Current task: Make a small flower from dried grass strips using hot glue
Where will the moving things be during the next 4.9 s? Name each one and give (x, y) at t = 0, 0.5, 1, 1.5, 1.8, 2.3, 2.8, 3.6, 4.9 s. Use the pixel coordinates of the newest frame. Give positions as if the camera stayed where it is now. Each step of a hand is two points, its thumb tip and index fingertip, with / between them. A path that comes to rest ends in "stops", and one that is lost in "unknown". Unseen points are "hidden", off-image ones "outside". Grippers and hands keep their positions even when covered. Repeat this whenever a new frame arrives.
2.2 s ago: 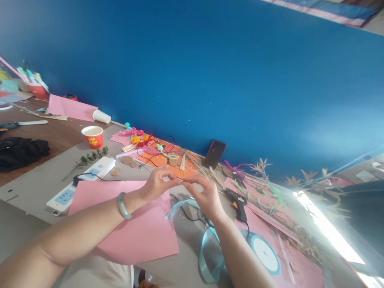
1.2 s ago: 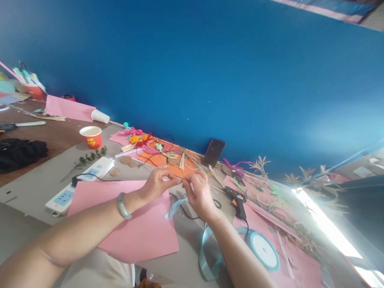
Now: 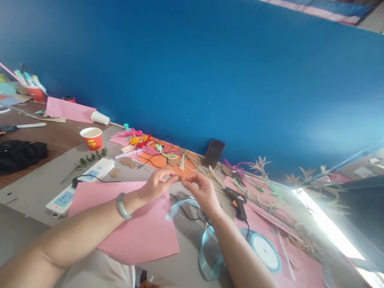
light blue satin ribbon: (207, 238) (207, 238) (207, 238) (207, 238) (207, 238) (207, 238) (207, 238) (207, 238) (212, 232)
small dried grass flower piece: (181, 179) (180, 184) (179, 179) (180, 177) (182, 179) (185, 179) (195, 176) hidden hidden
left hand: (180, 178)/(181, 180) (178, 183)/(178, 189) (173, 171)/(173, 186) (178, 175)/(181, 170) (178, 176)/(184, 170) (178, 174)/(182, 169) (175, 176)/(178, 172) (181, 204)/(178, 206) (183, 218)/(185, 223)
right hand: (183, 180)/(187, 183) (182, 183)/(189, 183) (184, 179)/(190, 182) (183, 180)/(181, 179) (186, 181)/(188, 185) (188, 177)/(189, 184) (199, 172)/(198, 170) (217, 208)/(214, 207) (207, 211)/(209, 214)

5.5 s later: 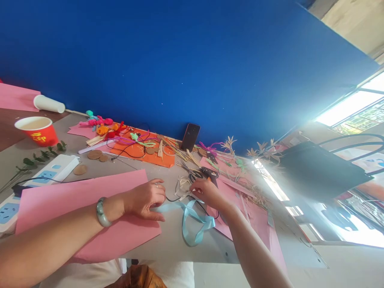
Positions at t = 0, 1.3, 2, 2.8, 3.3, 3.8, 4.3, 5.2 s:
thin white tape roll: hidden (169, 176) (176, 172) (175, 167) (181, 155) (197, 149) (165, 170) (172, 159)
small dried grass flower piece: (182, 188) (182, 188) (182, 188) (171, 188) (165, 181) (170, 178) (167, 181) (169, 178)
left hand: (164, 220)/(159, 208) (164, 201)/(175, 191) (163, 196)/(175, 189) (166, 189)/(165, 176) (164, 180)/(161, 185) (167, 187)/(169, 176) (165, 172)/(161, 175) (168, 181)/(166, 172)
right hand: (195, 191)/(191, 193) (172, 183)/(172, 179) (179, 172)/(183, 174) (181, 164)/(183, 166) (186, 156)/(188, 157) (202, 151)/(203, 153) (167, 176)/(172, 178) (173, 164)/(178, 167)

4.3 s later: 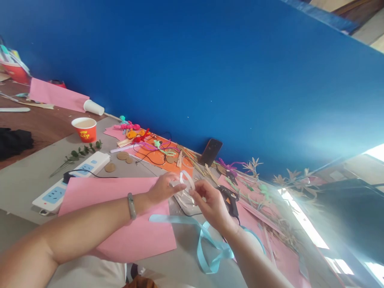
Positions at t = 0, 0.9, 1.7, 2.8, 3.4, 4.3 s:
thin white tape roll: (187, 183) (195, 173) (207, 165) (199, 165) hidden hidden
small dried grass flower piece: (184, 194) (185, 191) (185, 190) (185, 188) (183, 188) (184, 184)
left hand: (186, 185)/(180, 187) (187, 195)/(186, 185) (183, 189)/(178, 191) (182, 185)/(180, 191) (177, 187)/(177, 189) (180, 202)/(179, 203)
right hand: (190, 190)/(194, 193) (196, 179)/(201, 183) (208, 173)/(212, 175) (203, 173)/(204, 174) (213, 200)/(211, 203) (168, 164)/(165, 162)

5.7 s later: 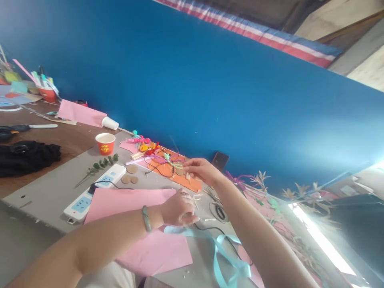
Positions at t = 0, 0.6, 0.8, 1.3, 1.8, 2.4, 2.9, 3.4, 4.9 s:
small dried grass flower piece: (195, 199) (199, 202) (200, 202) (204, 205) stops
short pale dried grass strip: hidden hidden hidden hidden hidden hidden (203, 188) (192, 194) (197, 194)
left hand: (197, 220)/(187, 217) (187, 178)/(189, 184) (188, 177)/(188, 181) (187, 180)/(190, 182) (188, 186)/(189, 191) (189, 187)/(189, 193) (192, 188)/(193, 193) (191, 191)/(187, 193) (194, 188)/(192, 193)
right hand: (184, 169)/(185, 166) (190, 198)/(189, 200) (184, 206)/(184, 208) (206, 191)/(206, 194) (206, 199)/(202, 197) (202, 196)/(202, 199) (205, 190)/(205, 194) (195, 197)/(193, 196) (202, 194)/(197, 199)

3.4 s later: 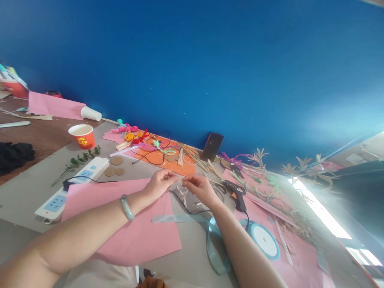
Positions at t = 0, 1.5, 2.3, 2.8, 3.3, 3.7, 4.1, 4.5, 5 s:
short pale dried grass strip: (181, 179) (184, 179) (187, 174) (193, 172) stops
left hand: (179, 177)/(176, 179) (179, 174)/(179, 179) (180, 173)/(179, 178) (177, 169)/(179, 176) (185, 181)/(184, 186) (185, 182)/(186, 183) stops
right hand: (184, 182)/(182, 182) (189, 179)/(184, 184) (185, 179)/(183, 187) (191, 173)/(188, 182) (193, 173)/(193, 183) (193, 174)/(193, 184) (192, 174)/(192, 185) (192, 175)/(191, 183) (192, 174)/(190, 181)

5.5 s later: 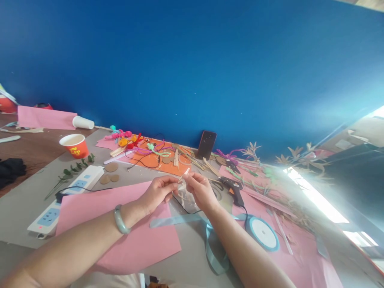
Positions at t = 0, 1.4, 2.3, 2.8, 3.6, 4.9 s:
small dried grass flower piece: (182, 191) (182, 191) (183, 183) (176, 185) (180, 182) (180, 185)
left hand: (179, 183)/(181, 183) (173, 187)/(175, 186) (172, 178)/(170, 182) (176, 183)/(170, 185) (178, 182)/(181, 180) (180, 188)/(182, 186)
right hand: (185, 174)/(186, 181) (193, 184)/(192, 187) (194, 185)/(190, 183) (178, 186)/(176, 178) (186, 173)/(189, 180) (184, 174)/(188, 183)

